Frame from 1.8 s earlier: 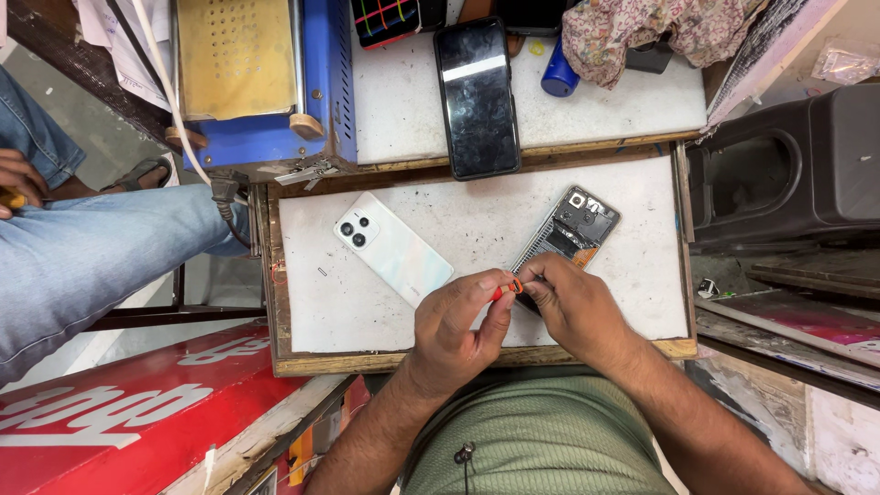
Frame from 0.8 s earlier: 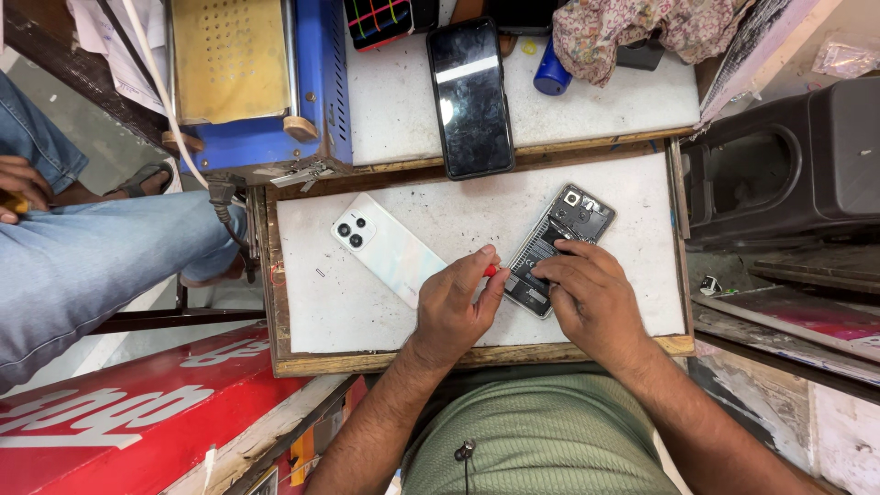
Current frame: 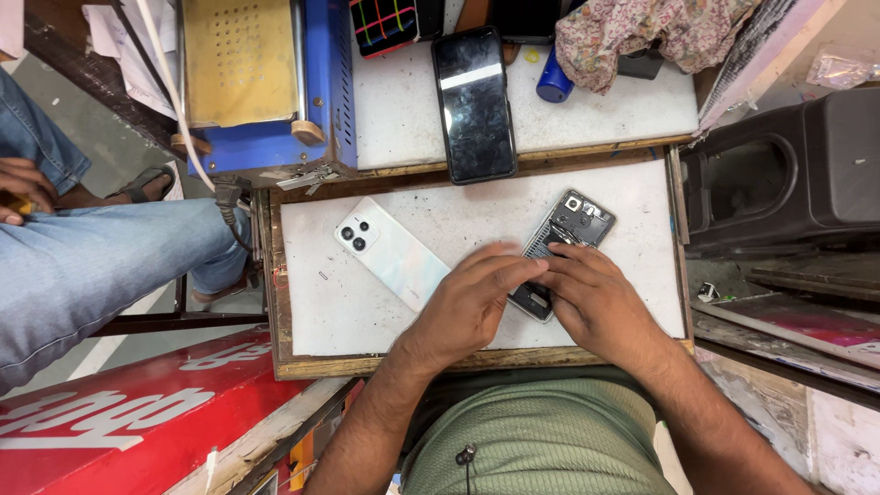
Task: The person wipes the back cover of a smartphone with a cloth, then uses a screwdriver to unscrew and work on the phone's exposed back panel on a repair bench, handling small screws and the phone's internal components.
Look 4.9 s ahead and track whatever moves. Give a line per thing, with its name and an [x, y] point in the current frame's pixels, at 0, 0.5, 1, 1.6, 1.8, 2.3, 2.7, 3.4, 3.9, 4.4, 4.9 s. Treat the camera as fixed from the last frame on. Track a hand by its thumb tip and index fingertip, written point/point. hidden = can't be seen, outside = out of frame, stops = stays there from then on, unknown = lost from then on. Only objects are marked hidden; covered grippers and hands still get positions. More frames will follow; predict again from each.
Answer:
small red and orange screwdriver: hidden hidden hidden hidden hidden hidden hidden [489, 241] [470, 233] [508, 266] [513, 271]
left hand: [516, 287]/[548, 259] [516, 290]/[528, 260] [524, 287]/[533, 256] [509, 291]/[542, 263] [518, 287]/[540, 259] [510, 279]/[541, 256] [516, 269]/[531, 237] [495, 248]/[495, 214] [476, 239]/[458, 194] [526, 258]/[492, 219] [533, 264]/[494, 225]
right hand: [556, 299]/[537, 276] outside outside [554, 329]/[573, 318] [549, 334]/[570, 318] [545, 319]/[555, 286] [542, 319]/[540, 288] [555, 308]/[556, 280] [570, 299]/[560, 280] [550, 319]/[554, 294] [552, 316]/[556, 301]

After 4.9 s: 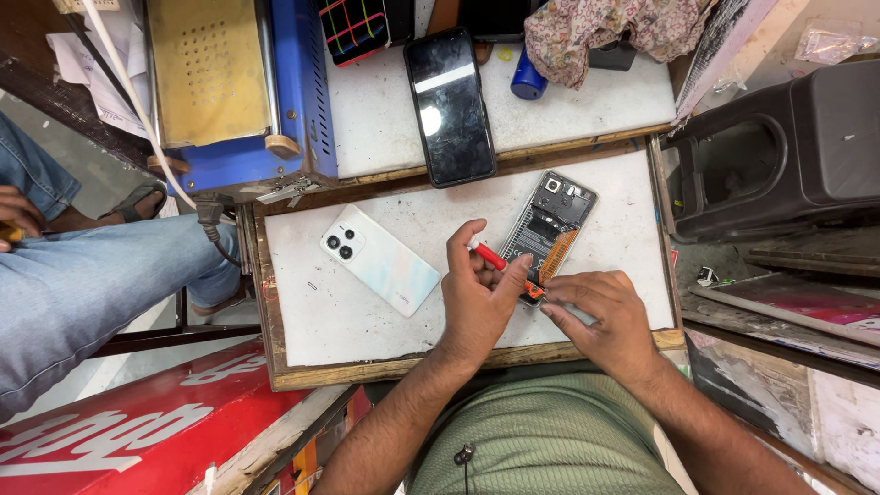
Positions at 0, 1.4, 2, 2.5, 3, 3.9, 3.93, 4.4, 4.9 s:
small red and orange screwdriver: [505, 268] hidden [521, 284] hidden hidden hidden hidden hidden hidden
left hand: [524, 261]/[483, 223] [547, 304]/[522, 292] [529, 287]/[514, 265] [528, 299]/[570, 286] [528, 299]/[550, 270] [533, 301]/[558, 280] [535, 295]/[562, 276] [541, 309]/[557, 275] [546, 303]/[558, 272]
right hand: [546, 311]/[549, 296] [550, 308]/[552, 283] [563, 298]/[546, 284] [563, 297]/[553, 281] stops

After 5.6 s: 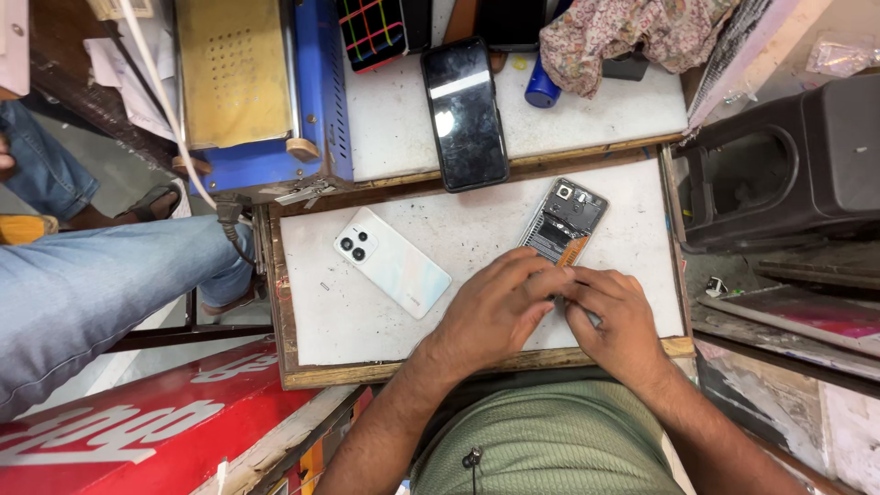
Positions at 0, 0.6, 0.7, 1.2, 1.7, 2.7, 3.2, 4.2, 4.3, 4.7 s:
small red and orange screwdriver: hidden [471, 236] [474, 236] [489, 274] [514, 271] [517, 277] [508, 288] [536, 310] stops
left hand: [536, 302]/[557, 271] [481, 239]/[453, 202] [483, 239]/[457, 201] [510, 273]/[469, 231] [535, 270]/[493, 228] [541, 280]/[501, 241] [528, 293]/[486, 252] [557, 315]/[535, 297] stops
right hand: [574, 306]/[560, 289] [575, 307]/[558, 292] [576, 306]/[557, 292] [573, 307]/[556, 292] [577, 303]/[555, 286] [574, 302]/[554, 288] [557, 316]/[549, 294] stops

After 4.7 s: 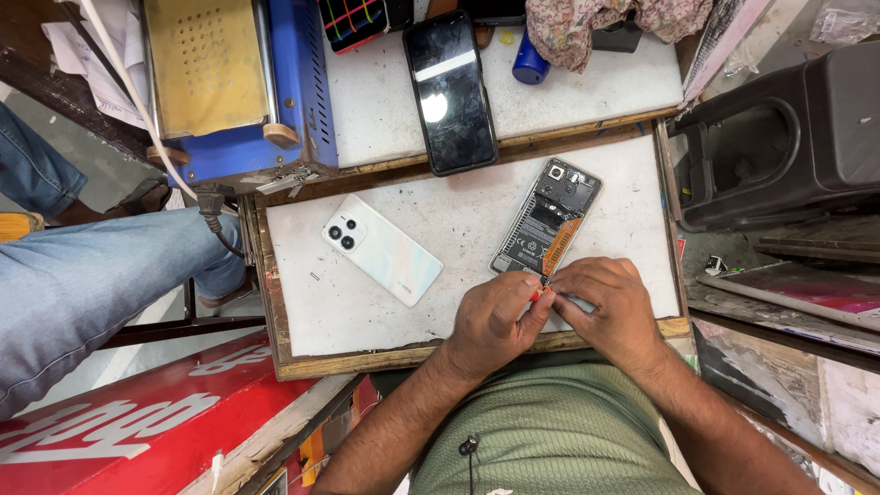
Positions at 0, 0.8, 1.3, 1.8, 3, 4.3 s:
left hand: [551, 296]/[530, 283] [539, 297]/[520, 283] [541, 301]/[521, 286] [540, 296]/[519, 282] [543, 306]/[582, 292] [560, 317]/[586, 288]
right hand: [553, 301]/[554, 286] [566, 286]/[547, 271] [566, 287]/[547, 272] [565, 286]/[546, 271] [565, 291]/[554, 271] [573, 295]/[562, 272]

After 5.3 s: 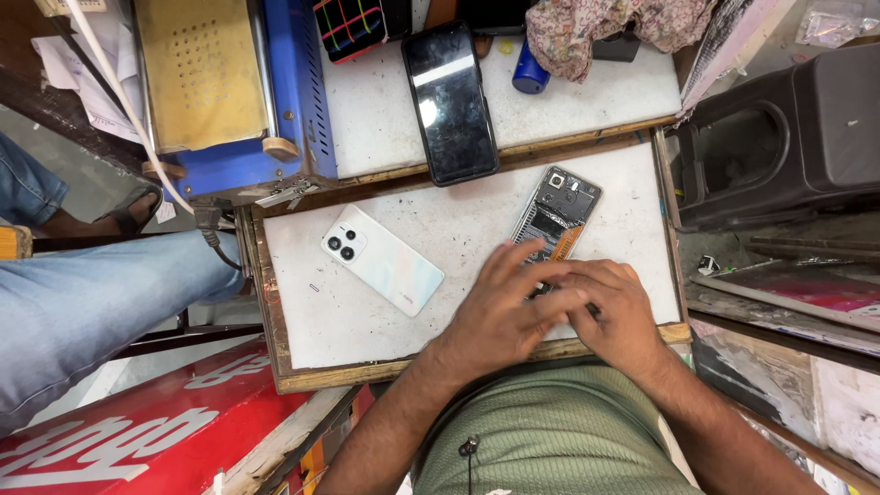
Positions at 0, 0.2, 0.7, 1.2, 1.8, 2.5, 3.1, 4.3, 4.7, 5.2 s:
small red and orange screwdriver: hidden hidden hidden hidden [426, 238] [450, 255] [495, 272] [535, 270] [491, 263] [533, 269]
left hand: [554, 322]/[573, 299] [544, 318]/[575, 297] [550, 319]/[576, 290] [552, 324]/[580, 296] [437, 240]/[404, 211] [459, 258]/[414, 219] [505, 280]/[464, 236] [553, 297]/[544, 291] [521, 290]/[513, 279] [548, 300]/[541, 290]

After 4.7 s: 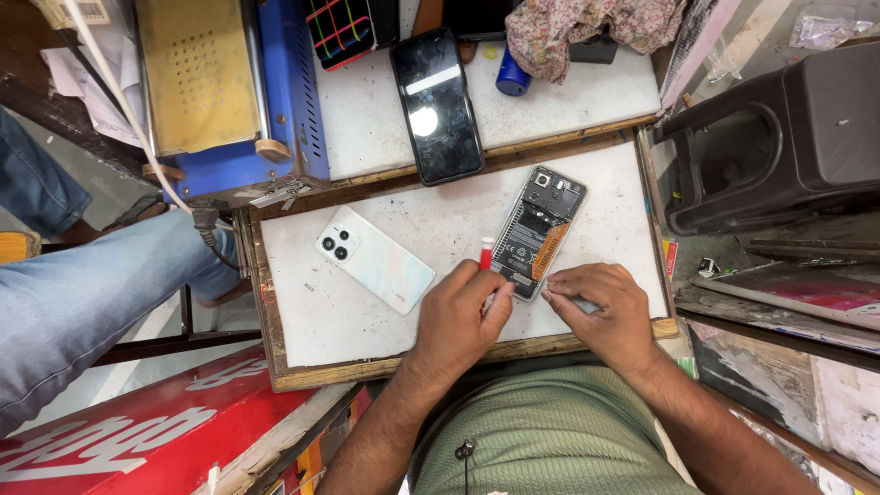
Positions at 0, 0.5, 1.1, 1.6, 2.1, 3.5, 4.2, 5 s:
small red and orange screwdriver: [485, 264] [527, 271] [509, 272] [403, 253] [416, 255] [464, 264] [465, 268] [511, 288]
left hand: [515, 291]/[507, 280] [543, 301]/[535, 291] [535, 306]/[529, 282] [433, 270]/[432, 251] [427, 257]/[400, 218] [474, 267]/[432, 228] [475, 268]/[433, 229] [514, 301]/[536, 286]
right hand: [549, 297]/[553, 288] [551, 302]/[553, 293] [549, 300]/[553, 286] [470, 259]/[480, 254] [506, 245]/[503, 235] [532, 282]/[523, 268] [533, 285]/[524, 274] [538, 286]/[529, 268]

